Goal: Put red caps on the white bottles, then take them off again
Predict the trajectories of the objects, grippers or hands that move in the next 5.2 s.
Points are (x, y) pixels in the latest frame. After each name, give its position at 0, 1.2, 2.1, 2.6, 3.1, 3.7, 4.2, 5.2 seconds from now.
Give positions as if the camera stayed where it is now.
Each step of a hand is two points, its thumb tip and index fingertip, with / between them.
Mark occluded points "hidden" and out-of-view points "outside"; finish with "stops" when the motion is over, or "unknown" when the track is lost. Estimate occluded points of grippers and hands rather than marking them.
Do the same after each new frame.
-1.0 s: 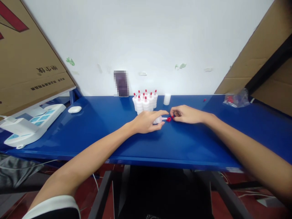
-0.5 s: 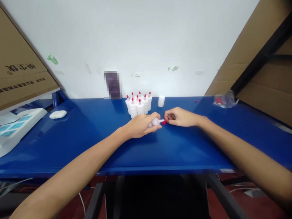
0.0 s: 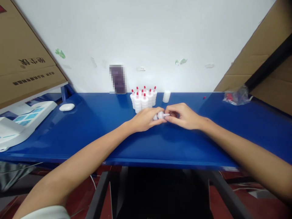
white nozzle lid: (161, 115) (174, 102) stops
white nozzle lid: (156, 117) (157, 116) (158, 122) (158, 122) (159, 124) (158, 123) (159, 119) (173, 100)
small red cap: hidden (165, 113) (174, 114) (173, 116) (172, 118) (171, 120) hidden hidden
left hand: (167, 122)/(164, 117) (163, 118)/(161, 116) (164, 125)/(161, 124) (164, 125)/(161, 124) (164, 127)/(161, 125) (164, 126)/(161, 126) (165, 123)/(165, 114) (163, 117)/(162, 117)
right hand: (165, 118)/(171, 120) (162, 115)/(167, 118) (173, 115)/(181, 119) (176, 119)/(177, 120) (176, 119)/(175, 121) (173, 121)/(177, 122) (165, 117)/(173, 121) (175, 96)/(176, 99)

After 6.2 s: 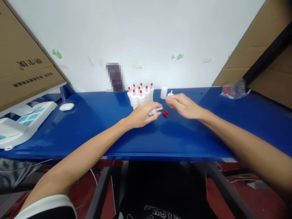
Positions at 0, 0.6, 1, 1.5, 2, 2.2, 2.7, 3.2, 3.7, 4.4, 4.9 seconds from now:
white nozzle lid: (154, 111) (155, 117) (155, 117) (158, 123) (157, 122) (157, 121) (156, 116) (176, 91) (172, 93) stops
small red cap: hidden hidden hidden hidden hidden hidden hidden (155, 105) (161, 109) (163, 110) (162, 107)
left hand: (161, 114)/(163, 110) (160, 120)/(159, 119) (160, 120)/(159, 120) (160, 124)/(165, 120) (159, 123)/(165, 118) (159, 123)/(165, 118) (159, 117)/(165, 105) (154, 106)/(157, 97) (157, 111)/(158, 111) (160, 113)/(161, 111) (159, 112)/(160, 108)
right hand: (165, 98)/(174, 107) (173, 115)/(176, 115) (174, 116)/(174, 117) (172, 116)/(175, 116) (171, 116)/(176, 116) (171, 116)/(176, 116) (167, 110)/(176, 111) (181, 88)/(180, 93) (176, 90)/(175, 91) (173, 90)/(173, 93) (159, 110)/(164, 112)

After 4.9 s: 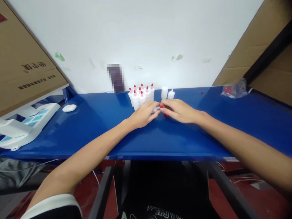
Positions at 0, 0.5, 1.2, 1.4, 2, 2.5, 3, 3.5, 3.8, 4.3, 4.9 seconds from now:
white nozzle lid: (156, 109) (161, 112) (159, 113) (159, 114) (159, 112) (151, 116) (155, 113) stops
white nozzle lid: hidden hidden hidden hidden hidden (147, 118) (152, 116) stops
small red cap: (162, 107) hidden hidden hidden (166, 113) (168, 113) stops
left hand: (159, 112)/(161, 108) (162, 113)/(163, 112) (162, 115)/(158, 116) (162, 115)/(160, 116) (166, 114)/(165, 119) (157, 113)/(153, 118) (160, 109)/(158, 115) (162, 110)/(159, 117) (162, 110)/(159, 117) (159, 110)/(159, 116) (159, 110)/(157, 116)
right hand: (160, 109)/(164, 112) (165, 102)/(176, 109) (161, 110)/(169, 117) (161, 112)/(171, 117) (163, 113)/(169, 120) (168, 103)/(180, 109) (169, 108)/(176, 112) (173, 116)/(175, 116) stops

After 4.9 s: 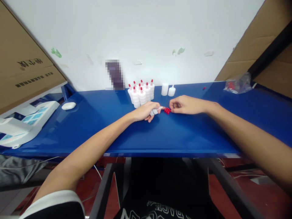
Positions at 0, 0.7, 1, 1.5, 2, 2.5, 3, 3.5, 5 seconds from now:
white nozzle lid: (156, 111) (155, 112) (155, 112) (155, 110) (156, 104) (173, 84) (172, 86) stops
white nozzle lid: (152, 114) (152, 113) (152, 113) (152, 112) (152, 110) (150, 110) (156, 111) (164, 105) (167, 103)
small red cap: hidden hidden hidden hidden hidden (155, 107) (162, 109) (163, 107) hidden
left hand: (159, 107)/(158, 113) (159, 106)/(158, 113) (159, 106)/(158, 113) (159, 102)/(158, 111) (157, 96)/(162, 99) (157, 106)/(156, 112) (163, 110)/(165, 111) (162, 109)/(167, 107) (161, 105)/(160, 109)
right hand: (173, 112)/(175, 112) (169, 115)/(177, 114) (168, 115)/(179, 111) (160, 108)/(167, 112) (157, 98)/(163, 103) (172, 79)/(177, 84) (175, 85)/(178, 90) (174, 84)/(174, 87) (163, 107)/(162, 107)

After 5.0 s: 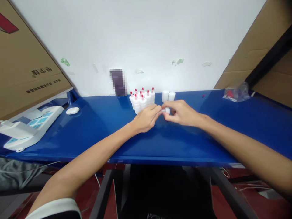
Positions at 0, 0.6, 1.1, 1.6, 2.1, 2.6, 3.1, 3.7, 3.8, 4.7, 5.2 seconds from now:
white nozzle lid: (167, 111) (181, 92) (177, 87) (173, 90) (173, 92) stops
white plastic bottle: (143, 104) (143, 104) (143, 104) (143, 104) (143, 104) (143, 104) (145, 107) (148, 107) (150, 108) (155, 114) (155, 115)
small red cap: (142, 96) (142, 96) (142, 96) (142, 96) (142, 96) (142, 96) (146, 99) (150, 102) (152, 104) (154, 103) (156, 103)
left hand: (161, 113)/(160, 116) (159, 121)/(150, 125) (161, 121)/(158, 121) (163, 119)/(160, 120) (163, 119)/(162, 119) (163, 119)/(163, 119) (143, 100)/(144, 96) (149, 105)/(149, 105) (152, 107)/(151, 107) (155, 105)/(155, 103) (159, 111)/(158, 107)
right hand: (163, 114)/(162, 114) (178, 93)/(177, 92) (177, 86)/(176, 84) (174, 89)/(173, 88) (177, 90)/(175, 87) (178, 92)/(175, 88) (171, 98)/(167, 98) (167, 102)/(162, 103) (166, 103)/(161, 104) (162, 104)/(156, 102) (157, 106)/(154, 104)

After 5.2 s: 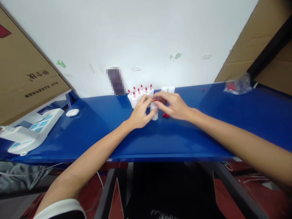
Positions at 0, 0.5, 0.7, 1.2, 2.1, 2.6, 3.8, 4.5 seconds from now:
white plastic bottle: (154, 112) (154, 111) (154, 110) (154, 116) (149, 109) (150, 112) (152, 113) (157, 115)
small red cap: (154, 100) hidden hidden hidden (165, 115) (165, 115) (164, 115) hidden
left hand: (158, 108)/(157, 104) (162, 113)/(161, 108) (161, 112)/(161, 105) (159, 119)/(161, 115) (156, 113)/(156, 108) (157, 118)/(158, 111) (155, 116)/(158, 112) (160, 118)/(163, 111)
right hand: (156, 103)/(153, 101) (156, 103)/(164, 107) (156, 98)/(163, 106) (167, 104)/(171, 106) (165, 119)/(161, 115) (166, 118)/(163, 116) (166, 118)/(164, 117) (163, 114)/(165, 114)

